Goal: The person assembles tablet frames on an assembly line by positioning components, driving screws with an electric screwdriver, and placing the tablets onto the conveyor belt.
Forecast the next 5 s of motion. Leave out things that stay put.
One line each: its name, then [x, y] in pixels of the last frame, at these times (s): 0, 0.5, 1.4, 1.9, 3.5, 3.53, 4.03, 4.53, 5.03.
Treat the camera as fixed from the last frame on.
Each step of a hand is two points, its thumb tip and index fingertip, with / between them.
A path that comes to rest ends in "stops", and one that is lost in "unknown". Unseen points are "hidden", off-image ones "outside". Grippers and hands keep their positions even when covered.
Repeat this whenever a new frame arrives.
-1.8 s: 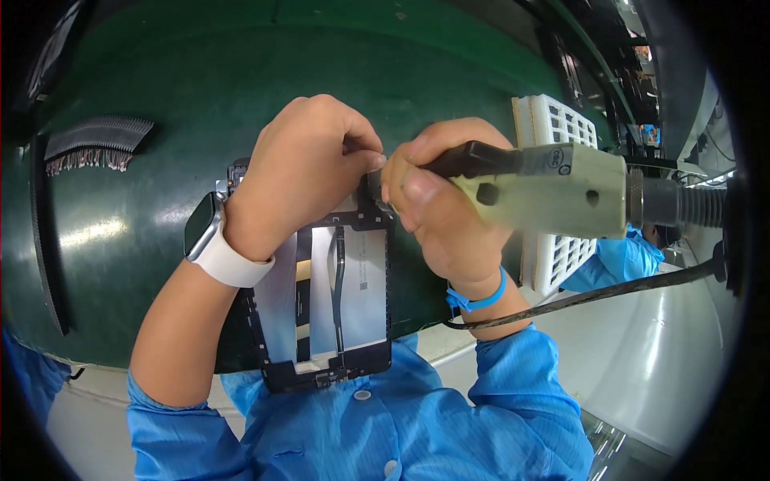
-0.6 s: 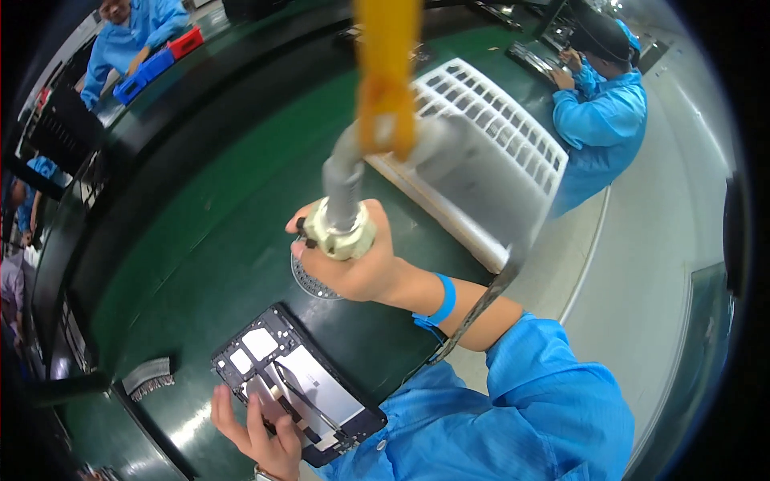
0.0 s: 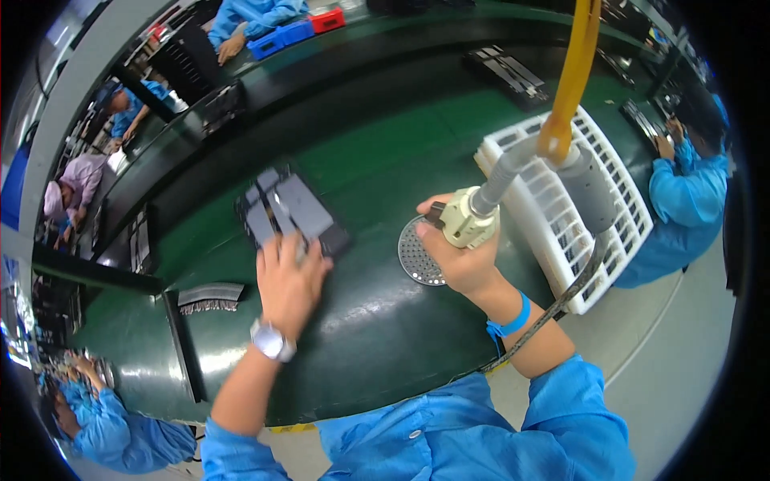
black tablet frame with silver panel: [290, 218] [257, 168] [209, 197] stops
black tablet frame with silver panel: [508, 75] [508, 75] [499, 69] [420, 92] [342, 268] [338, 269] [338, 269] [346, 271] [349, 276]
pale green electric screwdriver: [467, 219] [443, 227] [426, 217] [424, 214] [505, 194] [509, 195] [490, 199] [486, 205] [493, 202]
small black component: hidden hidden hidden hidden hidden hidden [246, 267] [327, 194] [332, 186]
left hand: [323, 268]/[316, 248] [301, 186]/[297, 174] [487, 95]/[473, 76] [358, 120]/[355, 105] [330, 342]/[307, 313] [329, 341]/[306, 311] [252, 274]/[249, 263] [347, 192]/[336, 188] [351, 195]/[346, 194]
right hand: [420, 227]/[428, 213] [409, 241]/[413, 212] [429, 221]/[438, 187] [423, 225]/[435, 201] [436, 216]/[437, 200] [449, 215]/[450, 198] [431, 220]/[435, 201] [432, 217]/[435, 198] [434, 219]/[448, 191]

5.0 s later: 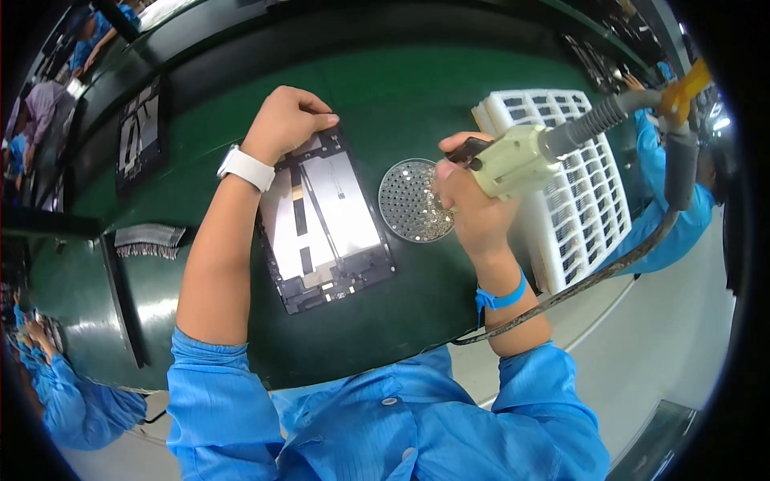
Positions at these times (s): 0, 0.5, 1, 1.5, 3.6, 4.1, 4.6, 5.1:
black tablet frame with silver panel: [319, 219] [321, 314] [324, 313] [322, 315] [327, 308] [313, 315] [322, 318] [316, 314]
pale green electric screwdriver: [513, 162] [464, 127] [433, 142] [426, 148] [519, 148] [501, 152] [504, 150] [542, 155]
small black component: [309, 112] [319, 218] [327, 217] [333, 215] [322, 221] stops
left hand: [331, 125]/[324, 123] [339, 217]/[338, 215] [343, 218]/[341, 217] [345, 217]/[342, 216] [344, 217]/[338, 215] [339, 220]/[329, 219] [349, 215]/[342, 214] [341, 223]/[337, 216]
right hand: [440, 166]/[461, 138] [363, 161]/[365, 135] [358, 172]/[345, 151] [346, 180]/[341, 161] [443, 157]/[447, 141] [434, 165]/[444, 146] [452, 156]/[450, 143] [453, 159]/[443, 131]

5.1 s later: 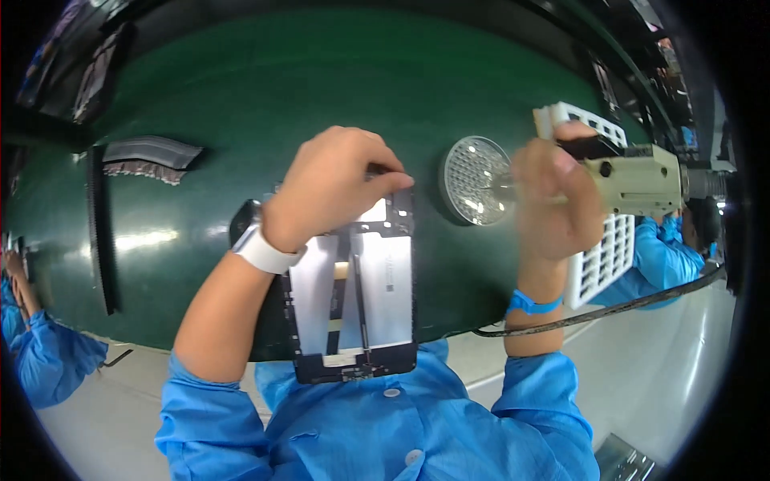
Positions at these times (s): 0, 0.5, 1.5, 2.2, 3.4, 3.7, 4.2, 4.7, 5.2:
black tablet frame with silver panel: [350, 277] [346, 273] [342, 296] outside outside stops
pale green electric screwdriver: [632, 182] [540, 158] [575, 183] [548, 186] [570, 204] [579, 218] [565, 210] [563, 213] hidden
left hand: [397, 182]/[393, 174] [404, 183]/[399, 177] [395, 317]/[395, 279] [311, 54]/[311, 34] [242, 156]/[235, 102] [242, 151]/[246, 117] [241, 151]/[253, 116] [248, 148]/[250, 119] [244, 143]/[243, 98]
right hand: [557, 155]/[552, 126] [425, 168]/[436, 139] [488, 169]/[497, 148] [487, 177]/[505, 157] [500, 188]/[513, 165] [512, 196]/[526, 175] [506, 193]/[520, 171] [505, 199]/[519, 174] unknown

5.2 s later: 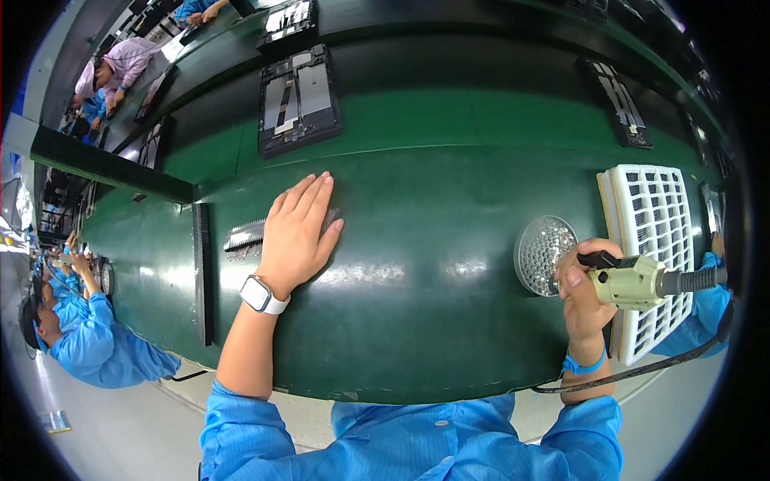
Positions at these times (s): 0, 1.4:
left hand: [336, 222]/[333, 182] [280, 208]/[264, 176]

